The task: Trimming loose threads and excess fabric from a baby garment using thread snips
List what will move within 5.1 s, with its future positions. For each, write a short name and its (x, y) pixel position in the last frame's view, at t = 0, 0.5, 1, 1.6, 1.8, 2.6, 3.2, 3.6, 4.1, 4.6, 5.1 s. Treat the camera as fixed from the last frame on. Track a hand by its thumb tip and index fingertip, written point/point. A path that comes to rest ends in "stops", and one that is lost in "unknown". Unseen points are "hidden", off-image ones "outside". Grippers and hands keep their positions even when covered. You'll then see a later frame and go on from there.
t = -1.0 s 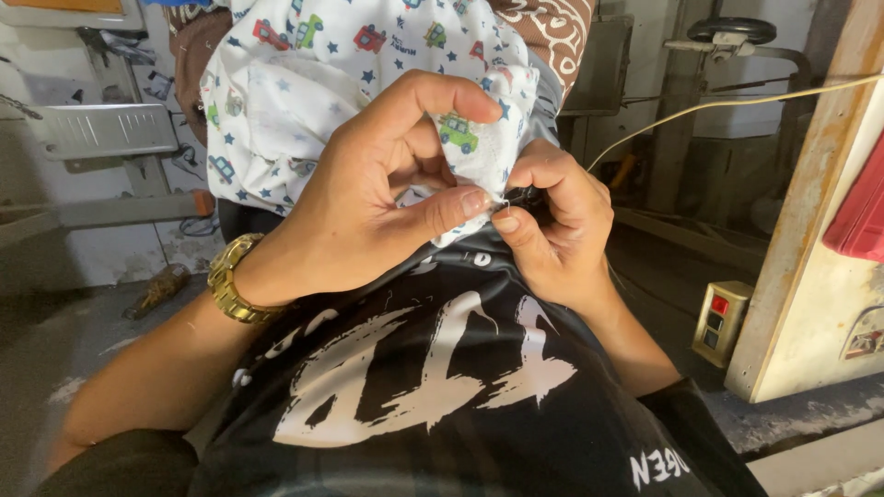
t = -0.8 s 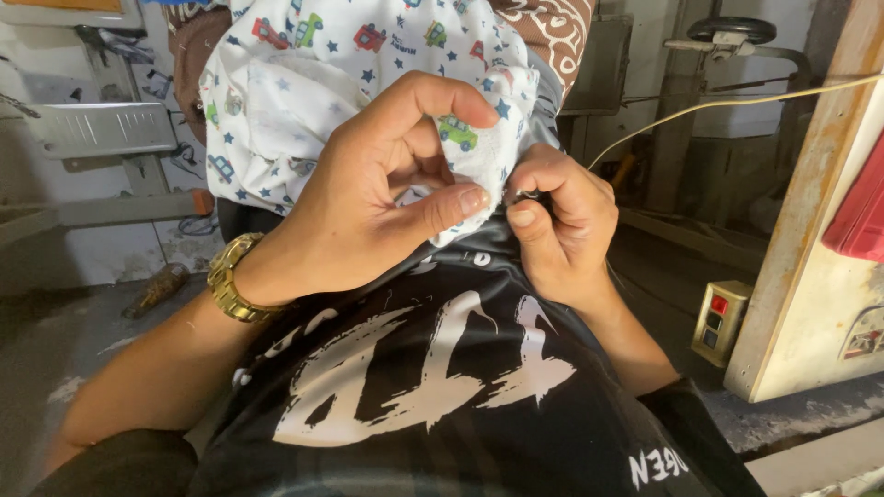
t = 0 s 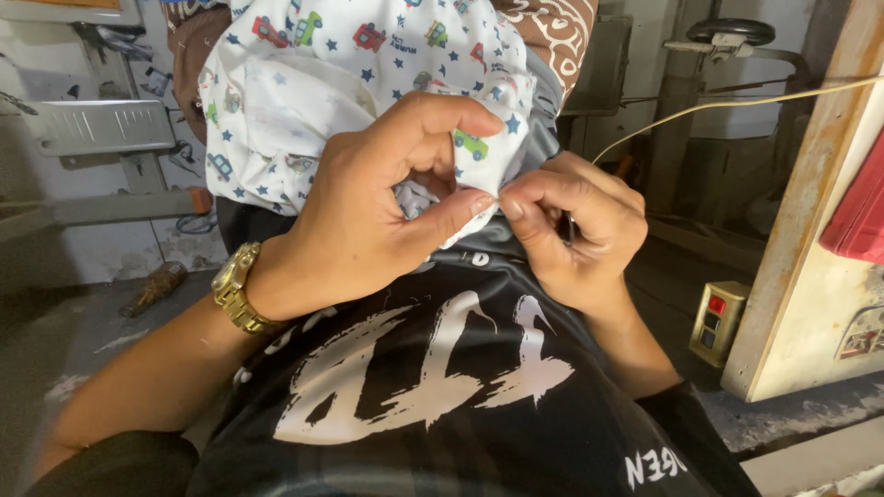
black thread snips: (566, 225) (641, 214) (550, 221) (593, 201) (591, 216) (561, 227) (571, 225) (599, 199) (570, 224) (568, 201) (626, 126)
left hand: (490, 198)/(493, 131) (492, 206)/(491, 136) (491, 184)/(499, 137) (478, 192)/(471, 155) (473, 188)/(474, 154) (485, 202)/(477, 146) (489, 201)/(483, 154) (488, 197)/(480, 162) (501, 201)/(495, 159) (498, 194)/(491, 170) (472, 198)/(461, 178)
right hand: (508, 199)/(509, 197) (571, 194)/(577, 186) (487, 212)/(501, 204) (520, 192)/(538, 180) (512, 197)/(528, 171) (510, 202)/(509, 195) (530, 198)/(536, 209) (577, 184)/(570, 182) (516, 195)/(519, 196) (537, 187)/(533, 186) (592, 103)/(585, 111)

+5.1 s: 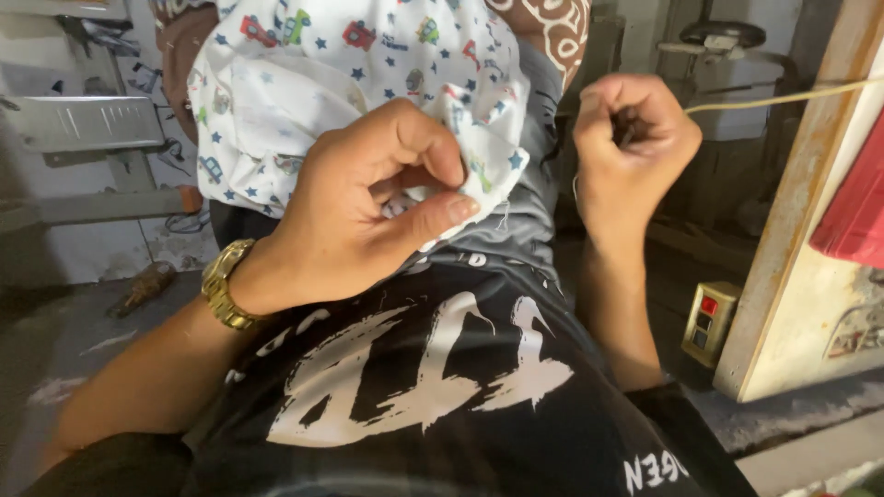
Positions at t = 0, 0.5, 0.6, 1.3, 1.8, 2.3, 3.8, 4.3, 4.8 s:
white baby garment with car print: (359, 91) (369, 90) (369, 86) (367, 79) (386, 59) outside (410, 24) (419, 16) (427, 13)
black thread snips: (624, 128) (571, 212) (578, 205) (569, 161) (562, 128) (821, 52) (592, 193) (574, 224) (626, 165)
left hand: (470, 200)/(459, 180) (485, 178)/(479, 177) (470, 161)/(468, 168) (448, 175)/(447, 177) (472, 165)/(461, 138) (511, 166)/(485, 145) (507, 3)/outside outside (493, 28)/outside
right hand: (590, 105)/(584, 114) (508, 192)/(514, 182) (521, 192)/(522, 197) (643, 152)/(641, 163) (494, 177)/(484, 134) (748, 34)/(696, 49) (525, 200)/(521, 201) (584, 236)/(513, 223) (616, 183)/(587, 153)

